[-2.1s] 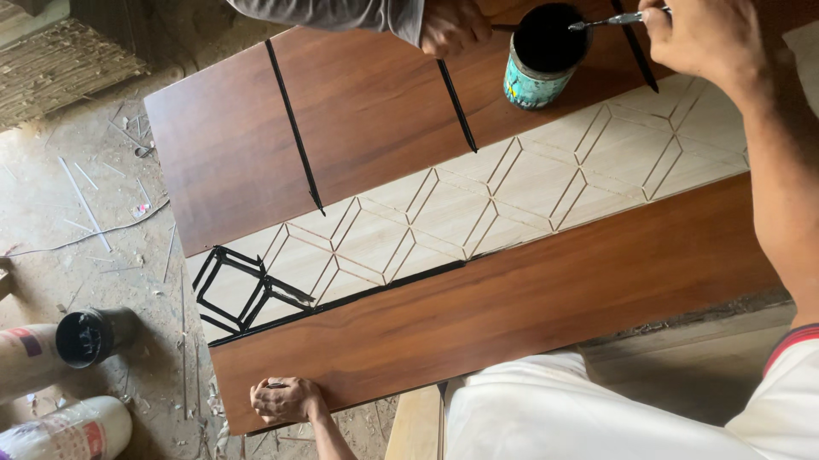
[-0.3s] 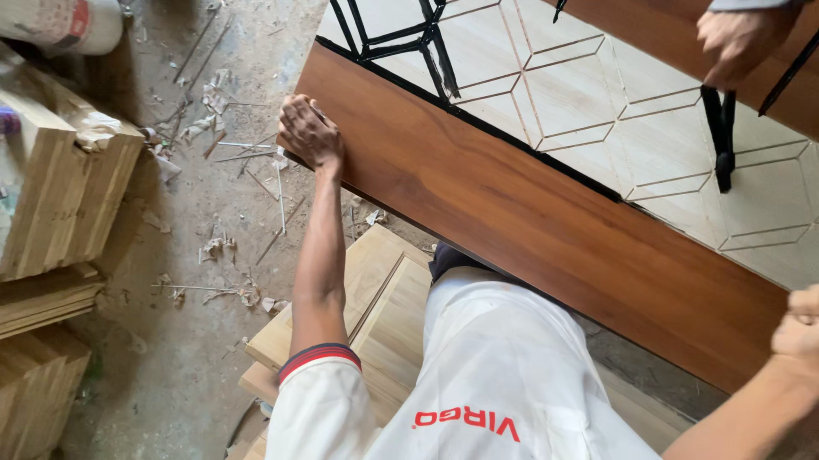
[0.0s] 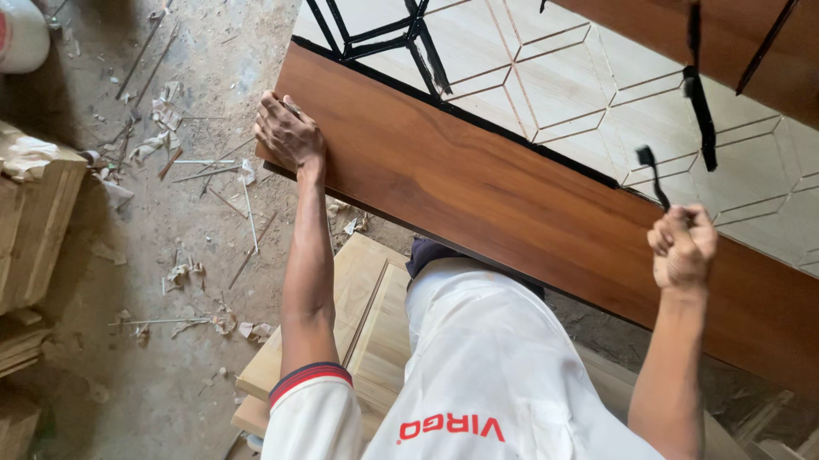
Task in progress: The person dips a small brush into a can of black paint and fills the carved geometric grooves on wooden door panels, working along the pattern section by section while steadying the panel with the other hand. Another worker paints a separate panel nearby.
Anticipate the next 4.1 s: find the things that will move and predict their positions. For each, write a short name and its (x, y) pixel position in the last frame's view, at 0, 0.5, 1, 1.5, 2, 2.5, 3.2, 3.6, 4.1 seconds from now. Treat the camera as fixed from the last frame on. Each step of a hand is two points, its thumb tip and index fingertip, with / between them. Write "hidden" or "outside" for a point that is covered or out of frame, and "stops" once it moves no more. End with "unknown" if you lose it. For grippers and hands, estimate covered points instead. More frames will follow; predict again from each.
paint-stained toothbrush: (658, 185) (573, 155) (566, 152) (519, 36) outside (485, 5) outside outside (575, 83)
left hand: (279, 89)/(268, 83) (283, 94)/(275, 88) (285, 102)/(280, 96) (290, 104)/(282, 99) stops
right hand: (676, 208)/(677, 222) (595, 169)/(597, 182) (581, 161)/(586, 172) (532, 39)/(540, 54) outside outside outside outside (592, 84)/(599, 99)

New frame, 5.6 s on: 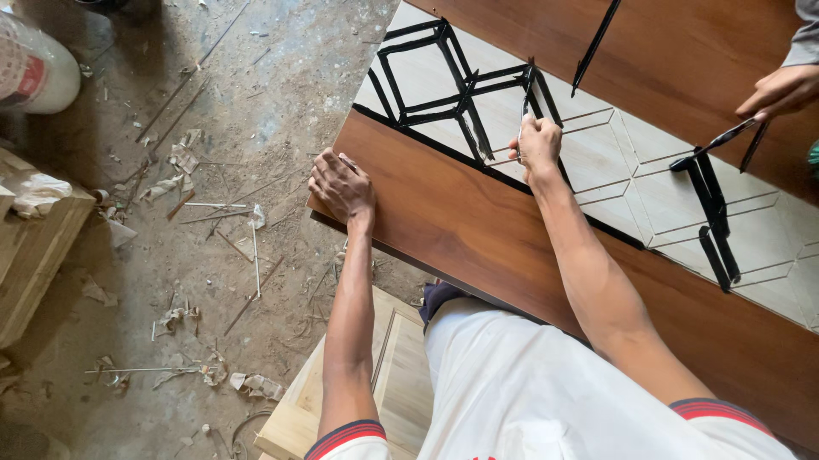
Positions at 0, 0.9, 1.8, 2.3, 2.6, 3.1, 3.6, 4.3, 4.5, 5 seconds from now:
paint-stained toothbrush: (526, 107) (777, 235) hidden hidden hidden (647, 247) (583, 235) (585, 162) (565, 155) (542, 171)
left hand: (338, 153)/(329, 148) (331, 144)/(314, 142) (378, 183)/(363, 170) (378, 185)/(368, 174) (360, 165)/(356, 158) (358, 171)/(353, 161) (373, 174)/(364, 167) (385, 174)/(376, 165) (387, 175)/(377, 166) (383, 170)/(374, 165)
right hand: (528, 103)/(522, 121) (805, 259)/(798, 265) unknown

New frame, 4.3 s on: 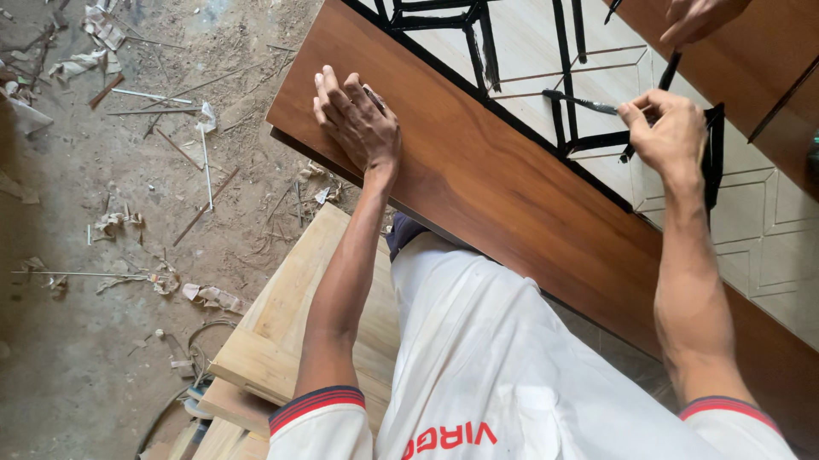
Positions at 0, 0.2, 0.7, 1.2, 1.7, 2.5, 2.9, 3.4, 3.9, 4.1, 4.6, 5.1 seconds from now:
paint-stained toothbrush: (594, 106) (575, 95) (547, 111) (550, 138) (570, 108) (562, 68) (557, 74) (674, 58) (586, 67) (540, 80) (490, 127) (480, 115)
right hand: (625, 110)/(631, 112) (604, 91)/(609, 91) (569, 123)/(567, 132) (555, 155)/(544, 162) (578, 124)/(569, 132) (585, 63)/(599, 63) (582, 73)/(601, 76) (683, 49)/(711, 51) (605, 63)/(620, 65) (563, 83)/(577, 93) (500, 144)/(485, 159) (482, 126)/(467, 134)

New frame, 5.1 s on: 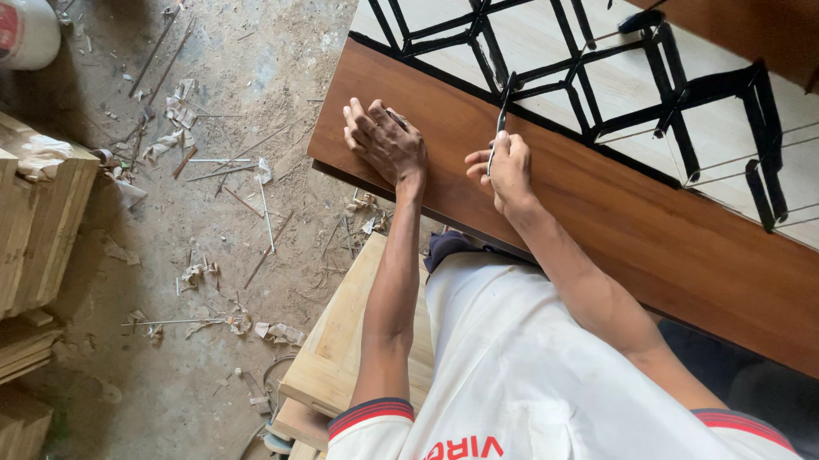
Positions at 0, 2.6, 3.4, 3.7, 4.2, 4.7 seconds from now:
paint-stained toothbrush: (502, 120) hidden hidden outside outside (771, 134)
left hand: (388, 110)/(378, 104) (465, 172)/(443, 164) (479, 161)/(459, 147) (464, 155)/(448, 144) (457, 163)/(441, 153) (454, 167)/(439, 154)
right hand: (505, 130)/(492, 141) outside outside outside outside (803, 128)/(817, 127)

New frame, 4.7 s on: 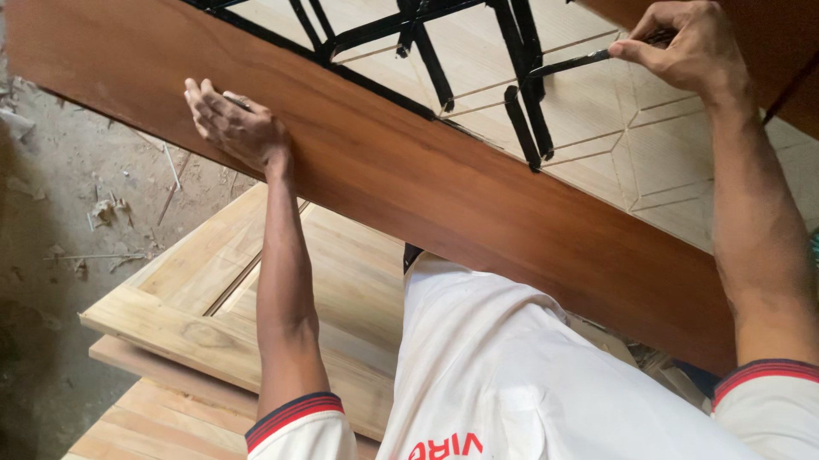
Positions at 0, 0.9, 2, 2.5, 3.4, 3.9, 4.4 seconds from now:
paint-stained toothbrush: (589, 59) (570, 81) (489, 148) (477, 78) (504, 37) (397, 109) (368, 91)
left hand: (223, 92)/(200, 75) (233, 89)/(201, 68) (268, 90)/(249, 71) (213, 71)/(203, 53) (227, 78)/(214, 66) stops
right hand: (616, 51)/(635, 50) (595, 77)/(613, 78) (501, 159)/(507, 179) (488, 77)/(506, 94) (520, 36)/(545, 38) (407, 130)/(403, 146) (371, 105)/(358, 120)

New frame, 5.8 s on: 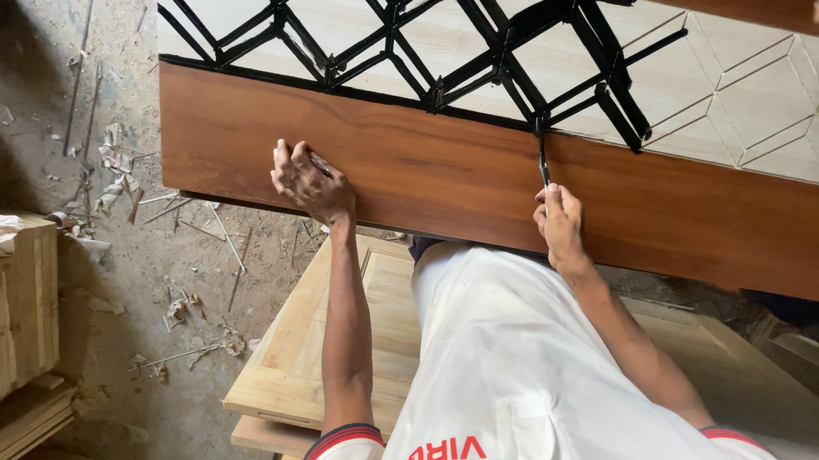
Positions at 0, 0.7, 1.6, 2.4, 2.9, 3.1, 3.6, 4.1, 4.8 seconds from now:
paint-stained toothbrush: (544, 166) (544, 143) (630, 148) (720, 165) outside outside hidden hidden (787, 202)
left hand: (309, 152)/(304, 143) (311, 156)/(304, 144) (359, 166)/(347, 153) (359, 164)/(349, 151) (360, 148)/(340, 144) (359, 153)/(341, 147) (357, 163)/(345, 156) stops
right hand: (555, 185)/(540, 201) (548, 165)/(535, 182) (646, 149)/(658, 159) (747, 174)/(749, 179) outside outside unknown

